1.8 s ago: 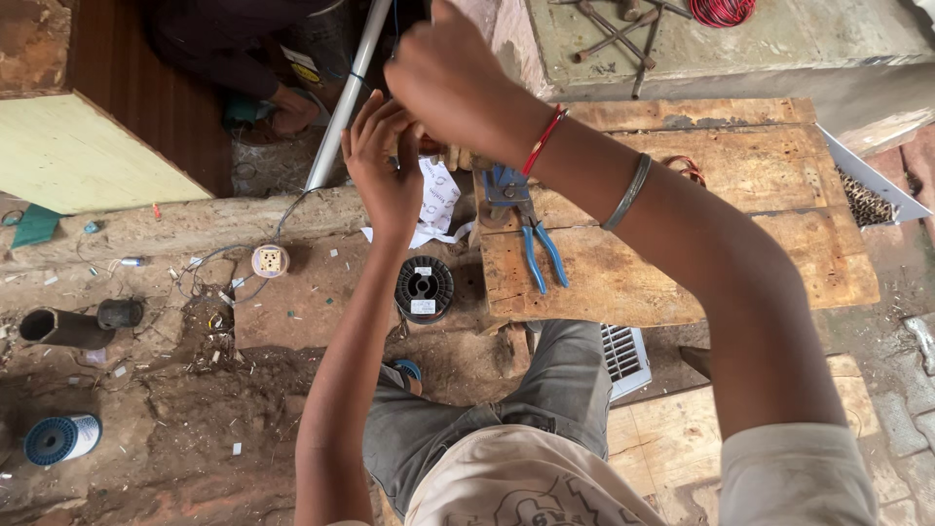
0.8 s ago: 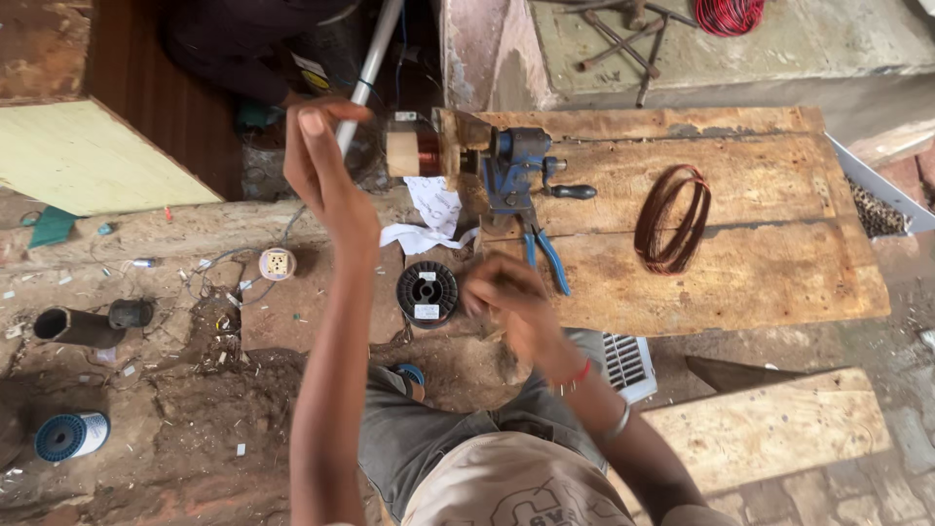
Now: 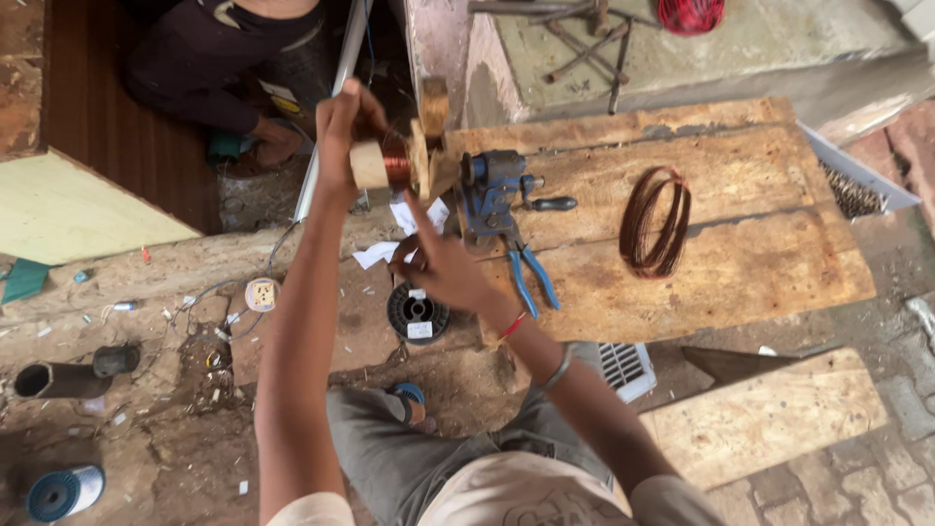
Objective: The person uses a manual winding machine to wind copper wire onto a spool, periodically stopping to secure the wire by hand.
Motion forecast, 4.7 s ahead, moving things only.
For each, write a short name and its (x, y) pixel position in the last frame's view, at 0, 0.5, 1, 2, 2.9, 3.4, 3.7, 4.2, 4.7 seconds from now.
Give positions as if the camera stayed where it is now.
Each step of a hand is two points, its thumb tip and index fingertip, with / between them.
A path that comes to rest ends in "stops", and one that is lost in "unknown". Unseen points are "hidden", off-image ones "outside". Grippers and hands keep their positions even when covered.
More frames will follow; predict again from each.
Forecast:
copper wire coil: (396, 162) (398, 173) (383, 173) (355, 196) (470, 365) (479, 354) (480, 370) (472, 397) (451, 363)
left hand: (352, 80)/(381, 126) (409, 91)/(397, 103) (391, 84)/(381, 112) (287, 91)/(304, 117) (454, 345)/(455, 340) (466, 329)/(464, 326) (468, 344)/(472, 323) (462, 344)/(467, 326) (453, 358)/(467, 353)
right hand: (392, 265)/(412, 184) (406, 228)/(389, 233) (391, 227)/(378, 222) (379, 233)/(370, 225) (489, 352)/(475, 347) (478, 312)/(482, 316) (491, 305)/(492, 316) (492, 308)/(487, 313) (484, 351)/(481, 352)

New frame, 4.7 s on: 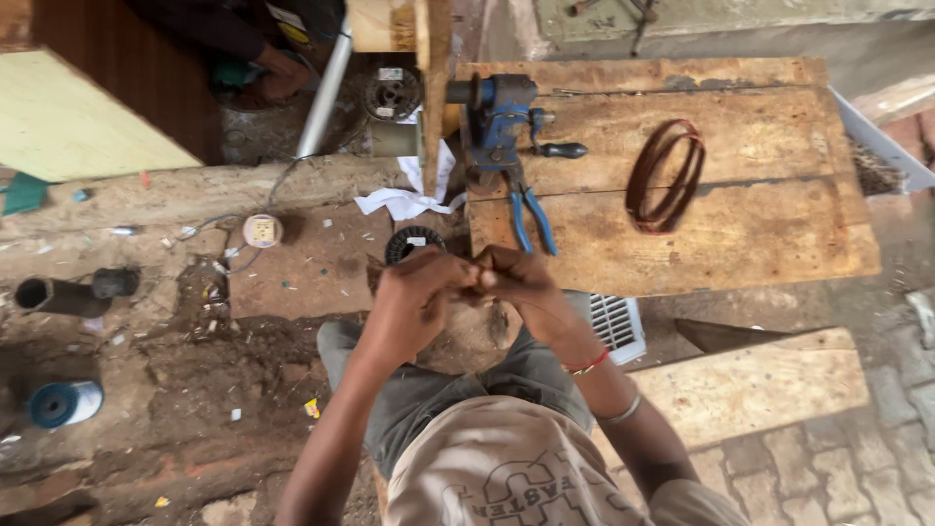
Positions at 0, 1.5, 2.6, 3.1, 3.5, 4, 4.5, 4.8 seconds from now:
copper wire coil: (665, 177) (519, 214) (417, 292) (244, 195) hidden hidden hidden hidden
copper wire coil: (438, 285) (466, 212) (417, 296) (246, 200) hidden hidden hidden hidden
left hand: (441, 280)/(455, 275) (446, 192)/(476, 183) (341, 253)/(350, 256) (309, 296)/(298, 266) (182, 324)/(192, 310) (424, 297)/(444, 289) (233, 189)/(248, 195) (297, 276)/(315, 278)
right hand: (472, 276)/(470, 278) (524, 267)/(527, 266) (482, 292)/(475, 301) (278, 166)/(282, 181) (357, 242)/(350, 239) (435, 299)/(430, 253) unknown

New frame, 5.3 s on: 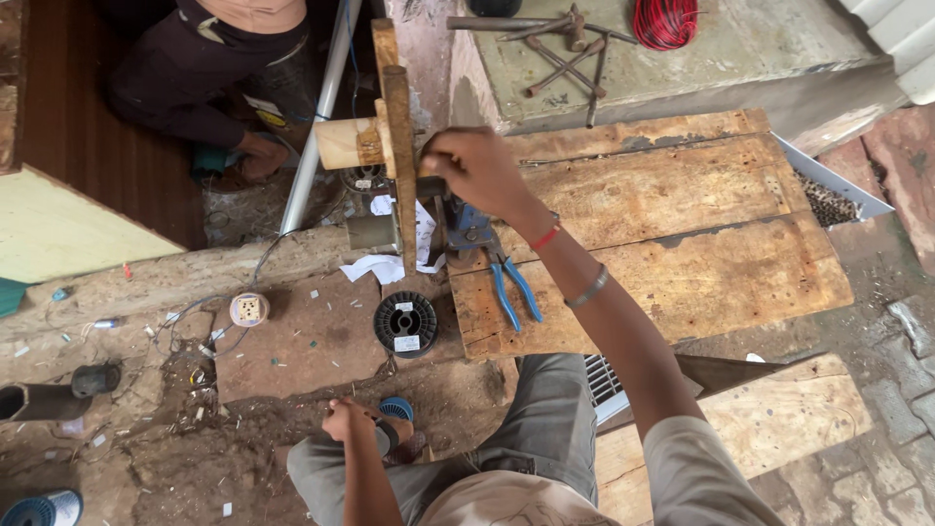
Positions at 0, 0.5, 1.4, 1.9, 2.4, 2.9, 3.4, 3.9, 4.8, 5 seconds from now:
blue winder crank with black handle: hidden hidden (542, 219) (551, 245) (579, 235) (562, 127) (532, 143) (542, 241) (536, 123) (527, 162)
wooden winding frame with two pegs: (400, 158) (400, 158) (400, 158) (411, 199) (403, 182) (404, 193) (408, 169) (409, 191) (405, 177) (411, 176)
copper wire wound into a loop: hidden hidden hidden hidden hidden (383, 183) (379, 174) (376, 166) (376, 150) (383, 163)
left hand: (330, 399)/(346, 397) (340, 415)/(355, 417) (372, 254)/(338, 231) (393, 321)/(412, 336) (400, 339)/(416, 365) (407, 338)/(422, 364) (404, 336)/(422, 362) (412, 340)/(429, 366) stops
right hand: (432, 150)/(429, 156) (436, 145)/(427, 146) (510, 215)/(513, 212) (512, 220)/(513, 224) (522, 209)/(533, 228) (553, 92)/(555, 110) (518, 140)/(522, 130) (522, 250)/(532, 235) (533, 132)/(531, 115) (523, 163)/(516, 152)

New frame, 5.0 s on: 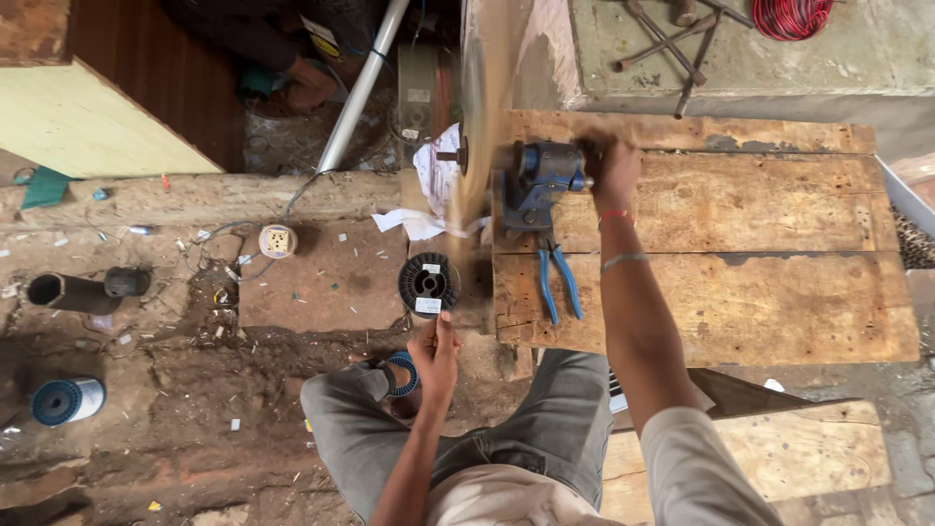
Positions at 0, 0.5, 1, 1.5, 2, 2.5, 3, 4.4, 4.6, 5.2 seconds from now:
blue winder crank with black handle: (596, 148) (619, 247) (648, 119) (589, 176) (635, 232) (622, 106) (587, 224) (601, 236) (635, 223) (599, 113)
copper wire wound into a loop: (444, 124) (440, 146) (433, 146) (429, 137) (445, 136) (428, 118) (432, 114) (443, 126) (451, 121) (438, 117)
right hand: (590, 147)/(585, 133) (615, 250)/(602, 240) (646, 130)/(643, 106) (580, 178)/(579, 170) (634, 231)/(624, 223) (610, 112)/(615, 90) (585, 226)/(579, 216) (605, 241)/(589, 230) (631, 221)/(626, 212) (590, 110)/(596, 101)

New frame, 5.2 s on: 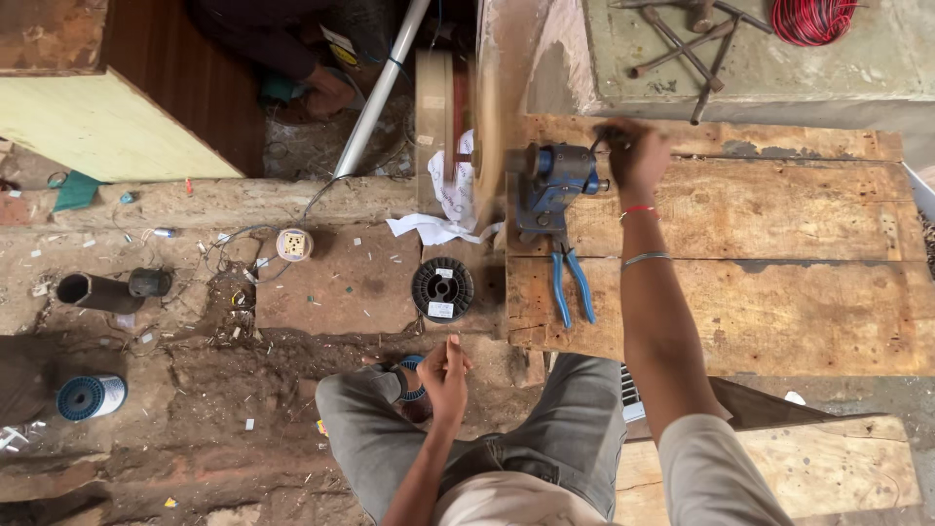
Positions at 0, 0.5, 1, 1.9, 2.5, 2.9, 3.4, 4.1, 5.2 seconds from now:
blue winder crank with black handle: (618, 136) (623, 259) (667, 135) (641, 259) (634, 129) (600, 232) (673, 203) (604, 204) (607, 151)
copper wire wound into a loop: (457, 139) (456, 151) (464, 158) (464, 138) (459, 156) (451, 153) (465, 146) (459, 158) (457, 157)
right hand: (610, 132)/(615, 124) (621, 266)/(615, 253) (660, 145)/(661, 123) (636, 260)/(629, 252) (631, 133)/(632, 117) (601, 235)/(596, 224) (662, 196)/(658, 187) (600, 205)/(592, 194) (603, 152)/(599, 141)

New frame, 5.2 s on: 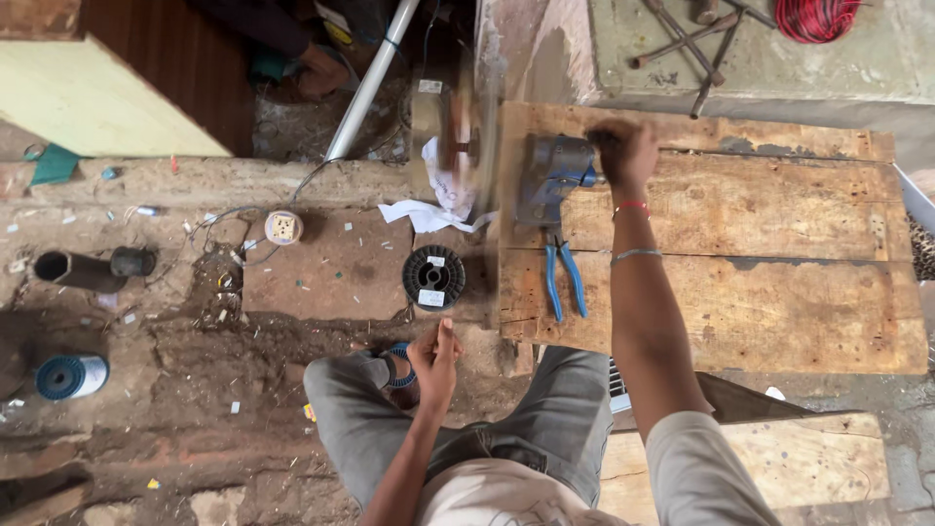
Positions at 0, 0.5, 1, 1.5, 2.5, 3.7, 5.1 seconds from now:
blue winder crank with black handle: (608, 139) (626, 256) (668, 115) (598, 200) (616, 126) (634, 114) hidden
left hand: (447, 321)/(455, 350) (448, 329)/(453, 355) (447, 331)/(444, 361) (446, 328)/(449, 357) (446, 324)/(449, 353) (444, 307)/(458, 346) (472, 165)/(482, 127)
right hand: (604, 140)/(600, 128) (625, 258)/(619, 244) (654, 124)/(660, 103) (592, 203)/(605, 197) (612, 125)/(610, 113) (625, 116)/(625, 99) (530, 142)/(539, 133)

